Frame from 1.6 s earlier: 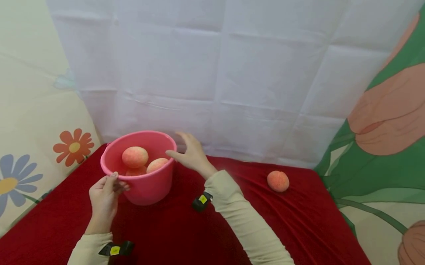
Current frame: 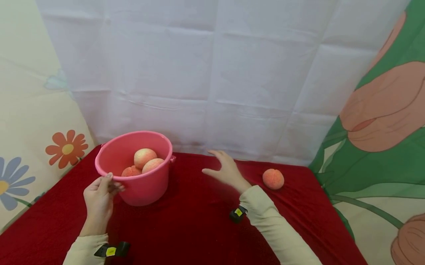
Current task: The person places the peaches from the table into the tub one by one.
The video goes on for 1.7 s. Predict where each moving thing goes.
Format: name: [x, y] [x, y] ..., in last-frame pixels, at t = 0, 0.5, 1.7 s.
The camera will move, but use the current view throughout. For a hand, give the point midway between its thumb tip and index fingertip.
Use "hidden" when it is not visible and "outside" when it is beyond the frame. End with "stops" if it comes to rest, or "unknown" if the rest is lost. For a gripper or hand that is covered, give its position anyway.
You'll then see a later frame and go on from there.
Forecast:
right hand: [206, 161] [221, 168] [258, 170]

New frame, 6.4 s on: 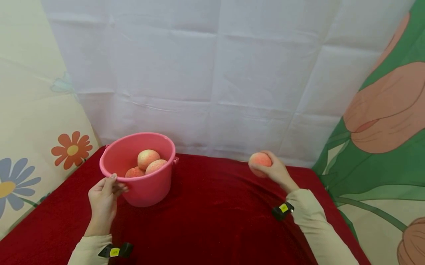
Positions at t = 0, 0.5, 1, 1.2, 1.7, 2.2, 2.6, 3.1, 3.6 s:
pink-orange peach: [260, 163] [256, 159] [252, 152] [249, 150] [241, 147] [229, 143] [220, 142] [208, 140] [192, 138]
right hand: [259, 160] [255, 155] [250, 148] [247, 146] [237, 143] [227, 140] [217, 138] [205, 136] [188, 134]

